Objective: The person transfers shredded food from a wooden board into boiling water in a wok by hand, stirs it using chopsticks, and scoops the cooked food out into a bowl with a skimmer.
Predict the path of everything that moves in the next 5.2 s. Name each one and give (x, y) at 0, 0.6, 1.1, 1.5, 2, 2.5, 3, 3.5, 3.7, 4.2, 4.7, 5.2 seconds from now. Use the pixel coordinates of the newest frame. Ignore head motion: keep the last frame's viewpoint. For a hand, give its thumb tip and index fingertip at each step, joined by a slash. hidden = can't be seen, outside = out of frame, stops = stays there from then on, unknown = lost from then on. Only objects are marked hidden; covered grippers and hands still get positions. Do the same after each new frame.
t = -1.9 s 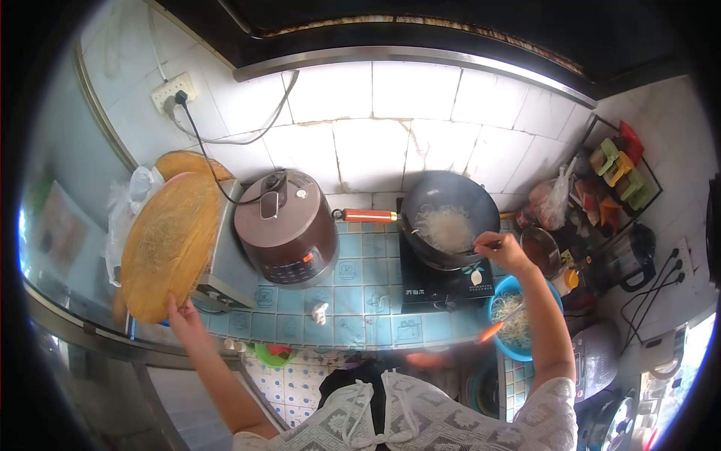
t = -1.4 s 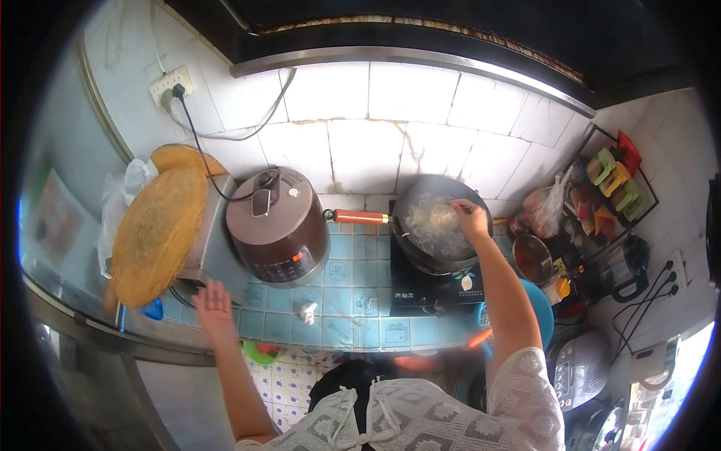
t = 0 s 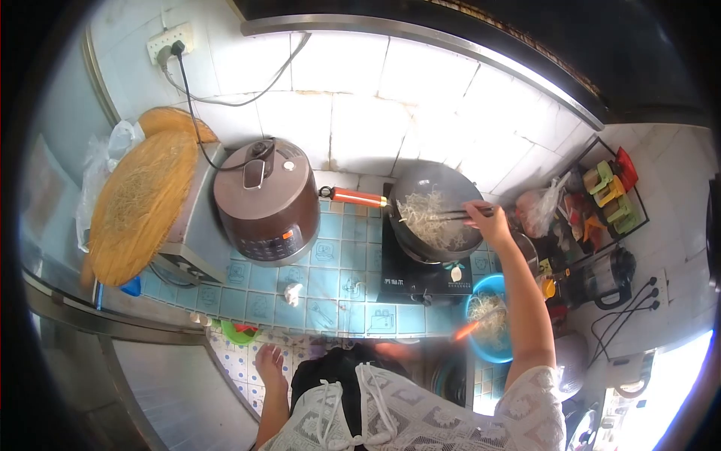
pair of dark chopsticks: (453, 214) (474, 211) (481, 218) (481, 220) (447, 188) (439, 207) (490, 201) (476, 208) (471, 217) (465, 218) (487, 229) (495, 202)
metal skimmer with orange handle: (478, 322) (478, 322) (499, 316) (497, 319) (507, 313) (484, 315) (502, 294) (475, 272) (452, 220) (442, 194) (458, 217) (452, 214)
batch of pale shredded food: (430, 220) (443, 219) (450, 222) (449, 219) (441, 220) (445, 223) (452, 215) (438, 216) (455, 225) (457, 220) (465, 225) (468, 221)
left hand: (267, 351)/(265, 345) (422, 336)/(419, 331) (483, 332)/(459, 321) (477, 334)/(482, 323) (484, 329)/(490, 314) (474, 322)/(464, 339) (468, 326)/(472, 309) (416, 321)/(417, 306) (406, 258)/(405, 254) (418, 216)/(414, 195) (435, 211)/(439, 213) (423, 206)/(421, 213)
right hand: (466, 212)/(464, 213) (480, 210)/(480, 208) (489, 219)/(488, 217) (483, 214)/(483, 215) (453, 182)/(448, 182) (451, 201)/(451, 197) (496, 197)/(494, 194) (480, 202)/(477, 200) (481, 204)/(476, 202) (468, 215)/(466, 210) (497, 206)/(492, 203) (493, 197)/(491, 198)

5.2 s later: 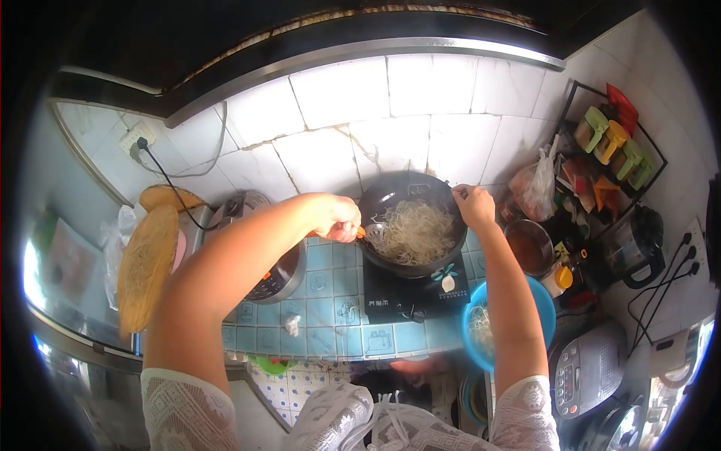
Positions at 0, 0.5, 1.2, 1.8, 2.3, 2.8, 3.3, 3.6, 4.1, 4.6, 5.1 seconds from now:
pair of dark chopsticks: (460, 197) (417, 209) (448, 206) (441, 216) (435, 221) (425, 216) (435, 217) (412, 224) (451, 211) (423, 200) (406, 202)
metal skimmer with orange handle: (368, 233) (366, 231) (357, 228) (351, 228) (350, 221) (351, 222) (347, 219) (349, 212) (368, 215) (380, 208) (370, 214)
batch of pale shredded food: (415, 231) (397, 229) (399, 229) (398, 230) (396, 234) (390, 232) (391, 230) (386, 228) (409, 224) (399, 202) (397, 188)
left hand: (358, 228)/(356, 235) (357, 229)/(358, 236) (347, 226)/(346, 228) (338, 226)/(339, 230) (338, 221)/(341, 225) (342, 209)/(341, 216) (337, 203)/(338, 211) (339, 196)/(340, 203) (360, 199)/(359, 199) (382, 213)/(377, 214) (366, 235)/(362, 239)
right hand: (453, 193)/(455, 194) (421, 211)/(419, 207) (443, 200)/(447, 201) (440, 210)/(446, 207) (440, 214)/(441, 209) (430, 207)/(433, 205) (438, 207)/(441, 206) (410, 227)/(410, 222) (456, 203)/(456, 202) (428, 201)/(432, 199) (412, 240)/(406, 229)

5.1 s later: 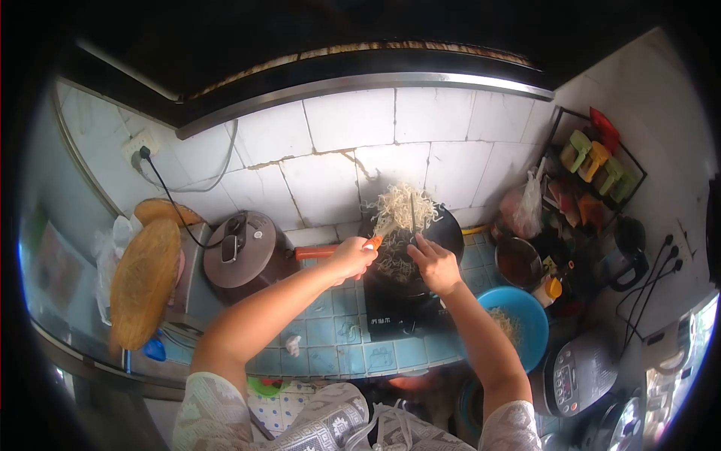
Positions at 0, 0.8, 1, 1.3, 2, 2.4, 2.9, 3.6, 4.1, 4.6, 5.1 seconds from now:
pair of dark chopsticks: (413, 223) (418, 248) (415, 246) (409, 252) (503, 315) (533, 371) (557, 347) (410, 192) (389, 197) (427, 210) (422, 233)
metal skimmer with orange handle: (382, 235) (392, 255) (391, 257) (386, 261) (475, 299) (497, 326) (489, 314) (335, 198) (326, 202) (353, 218) (373, 223)
batch of pale shredded food: (404, 211) (413, 228) (410, 230) (406, 235) (508, 272) (479, 339) stops
left hand: (378, 254)/(374, 258) (383, 275)/(378, 280) (379, 277)/(374, 282) (373, 278)/(368, 284) (445, 331)/(449, 316) (469, 346)/(482, 330) (464, 338)/(464, 324) (315, 239)/(312, 224) (312, 238)/(309, 226) (335, 252)/(335, 237) (356, 258)/(360, 235)
right hand: (419, 258)/(414, 249) (415, 283)/(412, 270) (410, 285)/(408, 273) (406, 291)/(404, 278) (487, 344)/(491, 328) (537, 378)/(539, 376) (572, 360)/(567, 358) (426, 185)/(424, 189) (394, 182)/(395, 188) (426, 205)/(429, 206) (420, 234)/(419, 229)

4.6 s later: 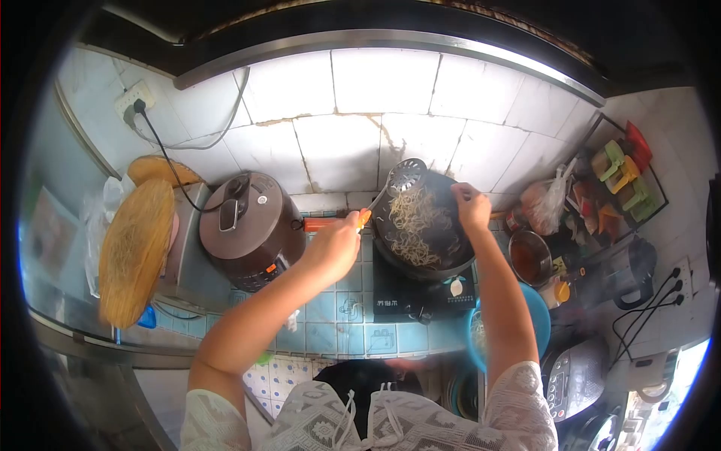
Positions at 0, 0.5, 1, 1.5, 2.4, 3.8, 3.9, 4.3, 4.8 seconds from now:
pair of dark chopsticks: (456, 194) (450, 220) (469, 224) (448, 235) (469, 215) (432, 221) (450, 209) (439, 226) (499, 257)
metal skimmer with orange handle: (380, 196) (394, 199) (405, 231) (410, 249) (391, 236) (399, 231) (399, 230) (396, 238) (412, 234)
left hand: (356, 234)/(356, 216) (375, 239)/(382, 213) (394, 252)/(388, 254) (417, 256)/(411, 259) (386, 234)/(384, 241) (416, 247)/(420, 248) (411, 247)/(414, 248) (398, 250)/(400, 251) (400, 261)/(401, 270)
right hand: (456, 188)/(459, 190) (448, 221)/(446, 215) (475, 223)/(474, 222) (453, 219)/(453, 221) (465, 213)/(470, 213) (439, 218)/(438, 213) (449, 210)/(450, 207) (444, 225)/(446, 224) (536, 277)/(525, 274)

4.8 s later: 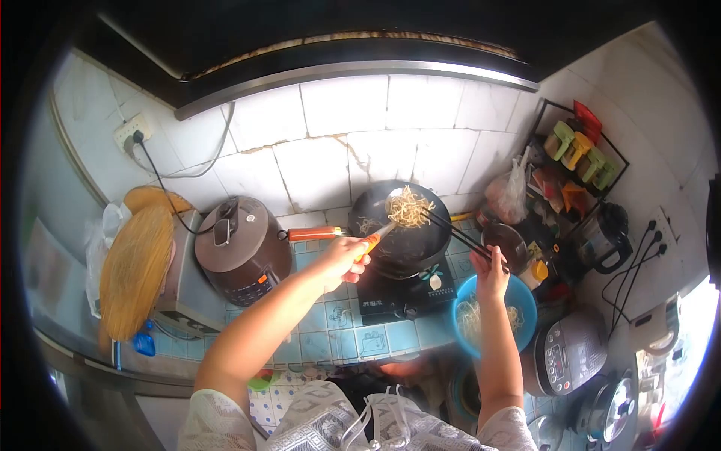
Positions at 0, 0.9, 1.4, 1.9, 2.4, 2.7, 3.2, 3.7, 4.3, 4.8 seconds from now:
round wooden board: (137, 271) (137, 271) (137, 271) (137, 271) (131, 272) (131, 281) (212, 280) (287, 262) (310, 254) (261, 275)
pair of dark chopsticks: (462, 238) (480, 277) (532, 343) (498, 299) (446, 271) (388, 258) (199, 238) (298, 211) (357, 161) (404, 175)
metal skimmer with orange handle: (383, 231) (412, 235) (476, 306) (470, 328) stops
handful of pale shredded food: hidden hidden hidden hidden hidden hidden (182, 262) (285, 234) (347, 177) (402, 192)
left hand: (369, 243)/(371, 251) (399, 260)/(404, 260) (456, 334)/(473, 314) (413, 337)/(406, 317) (140, 323)/(142, 318) (137, 325)/(131, 318) (205, 356)/(199, 337) (277, 329)/(272, 307) (299, 320)/(293, 302) (259, 358)/(243, 340)
right hand: (499, 249)/(489, 249) (511, 307)/(501, 303) (547, 372)/(541, 367) (528, 324)/(520, 320) (466, 284)/(464, 277) (390, 247)/(382, 236) (198, 269)/(192, 223) (304, 240)/(296, 214) (351, 192)/(348, 164) (394, 197)/(400, 179)

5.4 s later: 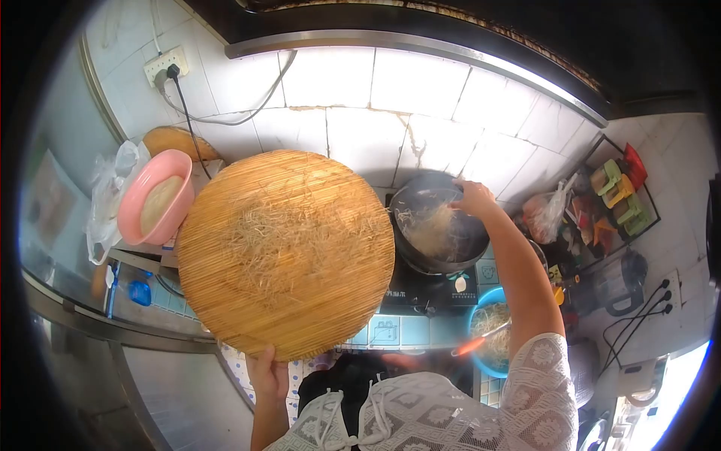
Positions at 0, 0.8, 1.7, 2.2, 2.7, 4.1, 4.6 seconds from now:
round wooden board: (285, 255) (159, 225) (158, 215) stops
pair of dark chopsticks: (460, 186) (469, 241) (488, 243) (450, 253) (441, 199) (476, 227) (498, 227)
handful of pale shredded food: (433, 231) (433, 231) (446, 232) (429, 226) (423, 214) (431, 228) (433, 225)
left hand: (270, 349)/(254, 323) (148, 281)/(149, 271) (439, 237)/(440, 240) (342, 260)/(344, 257) (353, 247)/(353, 246) (302, 345)/(300, 345) (301, 349)/(298, 348)
right hand: (452, 199)/(458, 187) (480, 247)/(478, 243) (487, 241)/(486, 235) (457, 257)/(451, 251) (454, 202)/(451, 196) (476, 220)/(475, 222) (495, 223)/(493, 227)

